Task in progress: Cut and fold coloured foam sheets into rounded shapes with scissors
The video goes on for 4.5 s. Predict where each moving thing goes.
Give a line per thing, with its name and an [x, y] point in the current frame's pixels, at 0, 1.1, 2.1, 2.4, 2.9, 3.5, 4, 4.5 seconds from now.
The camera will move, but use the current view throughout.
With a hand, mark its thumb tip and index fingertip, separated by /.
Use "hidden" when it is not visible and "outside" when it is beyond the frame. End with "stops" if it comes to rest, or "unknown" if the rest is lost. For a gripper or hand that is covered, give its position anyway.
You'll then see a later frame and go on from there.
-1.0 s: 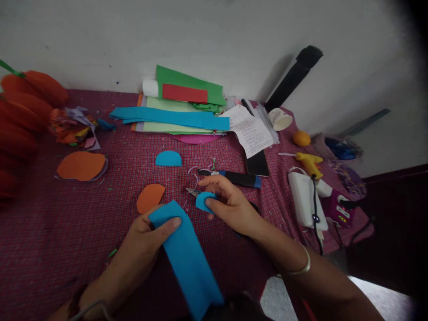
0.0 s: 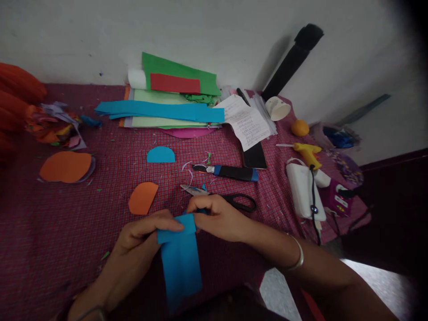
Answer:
short blue foam strip: [181, 259] [188, 253] [191, 239] [191, 253] [187, 241] [193, 229] [191, 233] [189, 247]
small rounded blue foam piece: hidden hidden [195, 199] [178, 218] [181, 212] [186, 209] hidden hidden
left hand: [176, 230]/[182, 231] [182, 236]/[196, 239] [180, 217]/[179, 241] [174, 221]/[176, 240] [173, 213]/[168, 241] [177, 216]/[175, 243] [178, 226]/[176, 251] [172, 226]/[173, 252]
right hand: [186, 220]/[189, 225] [183, 219]/[190, 226] [198, 199]/[195, 196] [186, 224]/[179, 225] [201, 205]/[192, 198] [194, 200]/[198, 205] [193, 215]/[199, 215] [188, 209]/[193, 210]

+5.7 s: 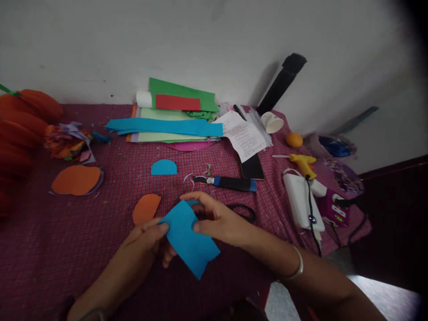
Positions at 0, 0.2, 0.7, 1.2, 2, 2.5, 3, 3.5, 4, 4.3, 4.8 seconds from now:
short blue foam strip: [190, 238] [188, 249] [197, 251] [190, 272] [185, 278] [183, 272] [182, 264] [187, 279] [186, 274] [186, 271] [173, 244]
small rounded blue foam piece: [193, 203] [193, 203] [193, 203] [193, 203] [193, 203] [193, 203] [193, 203] [193, 203] [193, 203] [189, 202] [200, 182]
left hand: [174, 224]/[173, 248] [178, 232]/[176, 255] [193, 242]/[186, 235] [178, 234]/[172, 233] [171, 238]/[165, 248] [171, 238]/[165, 242] [182, 233]/[182, 246] [182, 260]/[184, 255] unknown
right hand: [190, 233]/[181, 202] [191, 235]/[181, 222] [186, 220]/[187, 221] [185, 229]/[179, 228] [196, 233]/[187, 248] [199, 225]/[186, 239] [199, 216]/[186, 222] [184, 243]/[191, 254] [194, 216]/[202, 227] [196, 199]/[193, 194] [200, 187]/[201, 193]

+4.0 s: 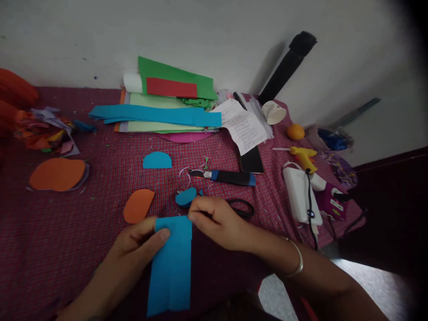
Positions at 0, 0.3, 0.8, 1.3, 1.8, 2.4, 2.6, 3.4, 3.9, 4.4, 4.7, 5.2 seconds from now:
short blue foam strip: [181, 274] [181, 270] [167, 243] [171, 245] [170, 248] [170, 247] [172, 248] [177, 243] [170, 274] [179, 249] [170, 250] [178, 240]
small rounded blue foam piece: [186, 196] [185, 197] [196, 177] [177, 217] [172, 216] [174, 214] [175, 216] [176, 219] [180, 223] [183, 217] [182, 206] [175, 189]
right hand: [190, 214]/[198, 225] [192, 195]/[188, 189] [197, 182]/[198, 188] [173, 223]/[186, 222] [177, 217]/[185, 216] [183, 210]/[189, 210] [183, 211]/[190, 212] [189, 215]/[194, 219] [182, 219]/[188, 222] [185, 213]/[189, 218] [192, 195]/[181, 192] [180, 209]/[187, 226]

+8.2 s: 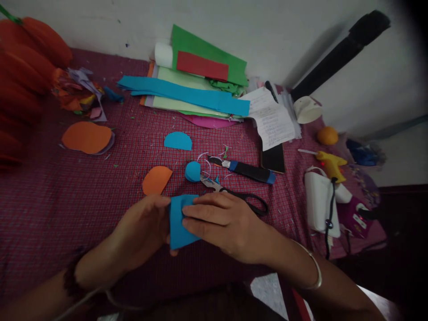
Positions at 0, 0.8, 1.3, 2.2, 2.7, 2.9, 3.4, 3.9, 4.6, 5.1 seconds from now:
short blue foam strip: [183, 222] [193, 215] [200, 214] [196, 246] [149, 227] [129, 227] [121, 251] [126, 245] [138, 282] [141, 291]
black-handled scissors: [231, 193] [231, 193] [231, 193] [231, 193] [230, 188] [233, 198] [216, 285] [213, 278] [212, 266] [203, 257]
left hand: [178, 203]/[180, 215] [193, 217]/[190, 196] [198, 218]/[189, 230] [191, 242]/[167, 266] [142, 228]/[143, 249] [132, 232]/[143, 246] [124, 251]/[138, 261] [125, 244]/[138, 258] [134, 300]/[140, 291] [139, 311]/[142, 317]
right hand: [197, 233]/[184, 227] [193, 217]/[204, 214] [213, 189]/[215, 196] [211, 199]/[216, 211] [251, 224]/[240, 201] [253, 247]/[239, 204] outside outside outside outside

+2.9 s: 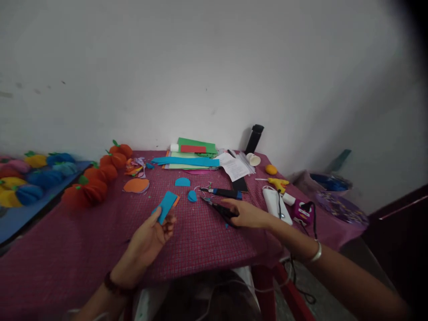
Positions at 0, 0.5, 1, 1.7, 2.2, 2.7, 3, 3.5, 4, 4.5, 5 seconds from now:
short blue foam strip: [167, 206] [163, 217] [164, 217] [172, 223] [174, 223] [179, 222] [199, 206] [209, 188] [208, 187] [207, 188] [181, 197]
black-handled scissors: [217, 208] [206, 240] [204, 241] [204, 238] [202, 237] [219, 221] [235, 217] stops
long blue foam strips: [186, 161] [186, 161] [186, 161] [186, 161] [186, 161] [186, 161] [186, 161] [189, 159] [182, 160] [165, 159] [153, 201]
left hand: [166, 213]/[172, 212] [163, 220]/[170, 221] [162, 220]/[169, 221] [172, 223]/[170, 237] [174, 224]/[172, 246] [178, 223]/[176, 240] [197, 210]/[193, 221] [191, 162]/[193, 157] [191, 163]/[192, 161] [181, 158]/[179, 160] [175, 179]/[169, 193]
right hand: [227, 223]/[217, 203] [235, 253]/[211, 249] [237, 258]/[207, 244] [233, 250]/[210, 249] [223, 253]/[202, 243] [227, 227]/[222, 224] [199, 197]/[201, 198] [211, 184]/[212, 187] [211, 185]/[211, 187] [211, 184]/[212, 184] [183, 195]/[184, 195]

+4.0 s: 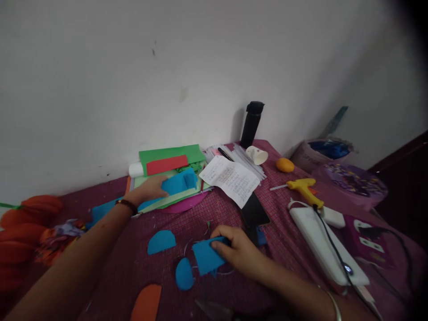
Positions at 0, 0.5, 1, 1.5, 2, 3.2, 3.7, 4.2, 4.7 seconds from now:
short blue foam strip: [209, 255] [207, 289] outside outside outside outside stops
long blue foam strips: [150, 195] [78, 269] outside outside outside outside outside stops
left hand: [169, 194]/[170, 188] [129, 239]/[128, 240] outside outside unknown
right hand: [212, 246]/[213, 249] [214, 278]/[216, 271] outside outside outside outside outside outside outside

